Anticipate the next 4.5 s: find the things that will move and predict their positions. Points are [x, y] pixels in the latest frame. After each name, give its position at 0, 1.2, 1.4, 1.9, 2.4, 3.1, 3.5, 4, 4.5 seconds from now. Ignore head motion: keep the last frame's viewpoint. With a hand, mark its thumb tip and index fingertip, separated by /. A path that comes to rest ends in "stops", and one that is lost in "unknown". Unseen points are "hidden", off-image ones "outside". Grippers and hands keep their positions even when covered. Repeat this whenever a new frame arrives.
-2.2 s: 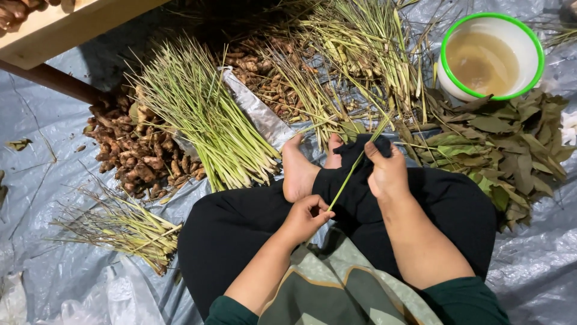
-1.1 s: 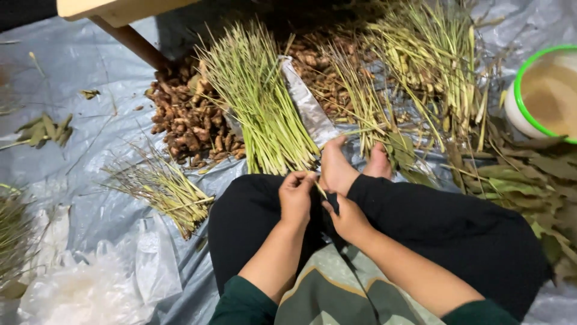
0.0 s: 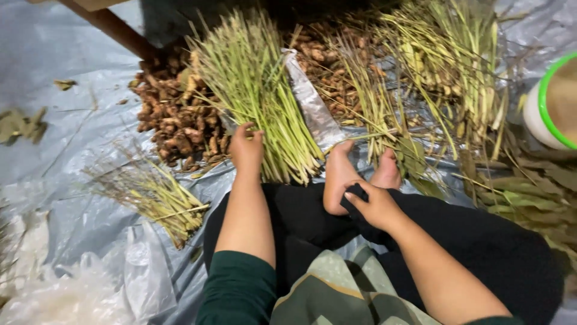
black cloth: [361, 206] [401, 132] [397, 151] [434, 155] [441, 159] [403, 197] [349, 207] [349, 220] [367, 188]
lemongrass stalk: hidden [436, 112] [436, 112] [432, 111] [448, 100] [330, 166] [347, 170] [322, 167] [374, 159]
left hand: [261, 133]/[252, 127] [272, 128]/[271, 122] [273, 128]/[271, 123] [273, 128]/[272, 124] [268, 125]/[266, 120] [342, 180]/[346, 181] [351, 190]/[349, 189] [322, 167]/[327, 169] [360, 199]/[363, 202]
right hand: [345, 198]/[346, 187] [406, 122]/[414, 113] [399, 128]/[401, 126] [442, 138]/[444, 133] [440, 136]/[440, 134] [434, 160]/[419, 165] [342, 212]/[341, 196] [345, 210]/[345, 207] [361, 193]/[362, 187]

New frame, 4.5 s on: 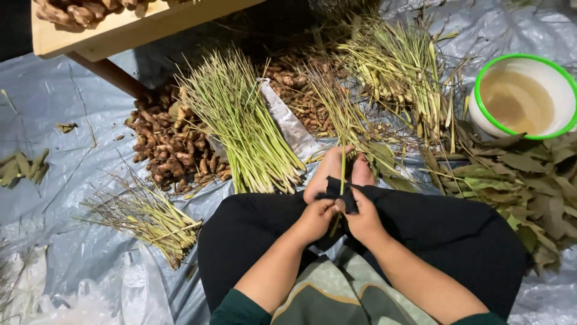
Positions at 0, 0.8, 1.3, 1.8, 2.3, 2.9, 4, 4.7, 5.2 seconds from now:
black cloth: [341, 194] [406, 144] [342, 191] [311, 190] [389, 117] [307, 242] [344, 228] hidden hidden
lemongrass stalk: [343, 167] [354, 204] [280, 159] [308, 179] [308, 217] [245, 209] [245, 142] hidden hidden
left hand: [338, 208]/[341, 211] [309, 278]/[312, 274] [298, 228]/[302, 220] [303, 252]/[307, 252] [286, 297]/[291, 298] [273, 223]/[278, 220] [270, 164]/[254, 153] [311, 173]/[308, 160] [327, 169]/[328, 168]
right hand: [335, 199]/[336, 194] [436, 129]/[422, 138] [365, 178]/[351, 179] [310, 175]/[335, 157] [419, 100]/[407, 101] [318, 249]/[304, 227] [355, 237]/[342, 219] [386, 199]/[384, 208] [383, 184]/[380, 189]

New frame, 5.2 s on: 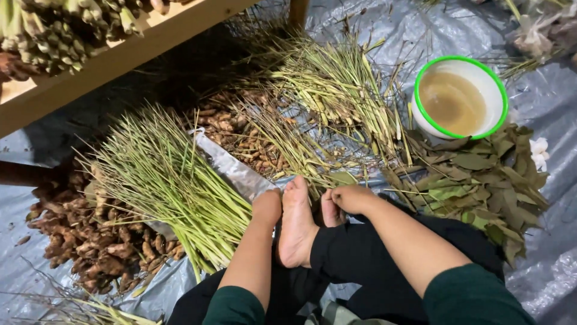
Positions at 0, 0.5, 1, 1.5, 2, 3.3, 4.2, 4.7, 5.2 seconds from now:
black cloth: hidden hidden hidden hidden hidden hidden [455, 88] [361, 215] [335, 218]
bunch of dry lemongrass leaves: hidden hidden hidden hidden [387, 112] [357, 85] [390, 90] [277, 137] [265, 139]
left hand: [276, 197]/[278, 195] [287, 179]/[281, 173] [286, 179]/[276, 161] [344, 212]/[337, 212] [339, 203]/[337, 202] [330, 235]/[326, 239] [343, 185]/[310, 158] [309, 165]/[313, 160] [290, 167]/[296, 160]
right hand: [337, 200]/[336, 206] [328, 193]/[318, 190] [378, 140]/[382, 129] [348, 122]/[348, 109] [352, 126]/[368, 97] [344, 90]/[351, 76] [368, 104]/[367, 109] [360, 179]/[356, 171] [317, 198]/[315, 191]

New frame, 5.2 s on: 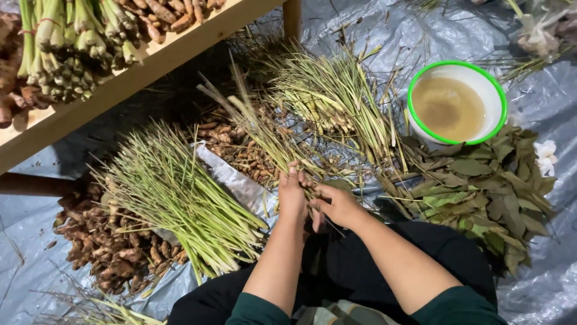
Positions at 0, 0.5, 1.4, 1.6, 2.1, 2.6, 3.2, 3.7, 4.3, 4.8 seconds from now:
black cloth: [333, 218] [311, 221] [333, 244] [332, 244] [332, 242] hidden hidden hidden hidden hidden
bunch of dry lemongrass leaves: [266, 140] [281, 146] stops
lemongrass stalk: hidden hidden hidden hidden [341, 90] [384, 144] [280, 228] [321, 217] [335, 189] [331, 209]
left hand: [290, 168]/[297, 160] [310, 224]/[314, 207] [331, 247]/[329, 237] [328, 248]/[327, 237] [328, 246]/[327, 233] [313, 234]/[323, 224] [306, 259]/[304, 253] [317, 272]/[320, 266] [327, 280]/[328, 272] [316, 272]/[320, 266]
right hand: [317, 199]/[315, 191] [313, 201]/[309, 188] [334, 125]/[337, 132] [345, 105]/[345, 105] [365, 105]/[364, 102] [401, 205]/[399, 199] [311, 260]/[309, 265] [320, 238]/[316, 225] [339, 216]/[330, 218] [347, 224]/[345, 220]

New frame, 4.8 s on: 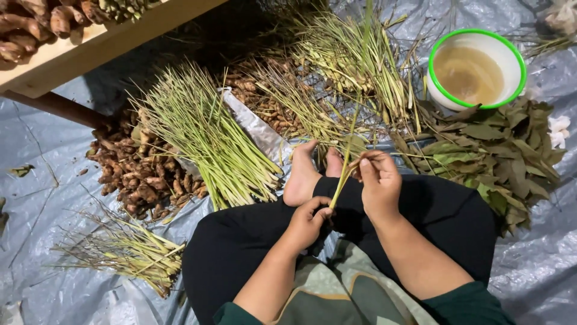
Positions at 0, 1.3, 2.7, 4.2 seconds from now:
lemongrass stalk: [349, 149] [310, 128] [245, 189] [300, 143]
left hand: [329, 209]/[333, 205] [327, 205]/[322, 196] [297, 190]/[298, 188] [308, 192]/[307, 184]
right hand: [363, 160]/[362, 156] [324, 190]/[327, 192] [330, 175]/[326, 182] [330, 182]/[332, 169]

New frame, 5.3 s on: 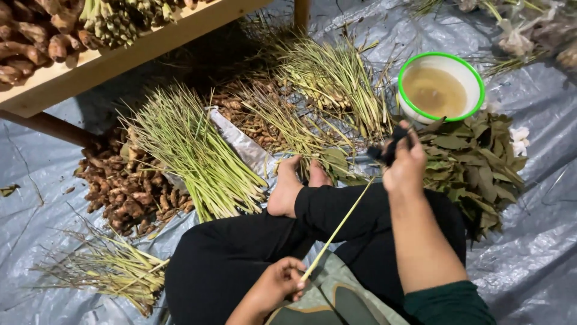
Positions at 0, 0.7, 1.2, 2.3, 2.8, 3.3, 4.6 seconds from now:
black cloth: [389, 147] [343, 167] hidden hidden [363, 151] [294, 209] [408, 142]
lemongrass stalk: [341, 224] [296, 215] [307, 199] [318, 195] [316, 226] [303, 162] [157, 199]
left hand: [302, 284]/[303, 271] [278, 275]/[280, 266] [283, 277]/[286, 269] [287, 283]/[292, 279] [287, 287]/[290, 284] [295, 232]/[286, 231] [230, 249]/[228, 240]
right hand: [400, 138]/[402, 124] [349, 158]/[345, 149] [329, 171]/[331, 150] [329, 175]/[328, 174] [362, 143]/[362, 137] [301, 229]/[301, 224] [428, 128]/[415, 126]

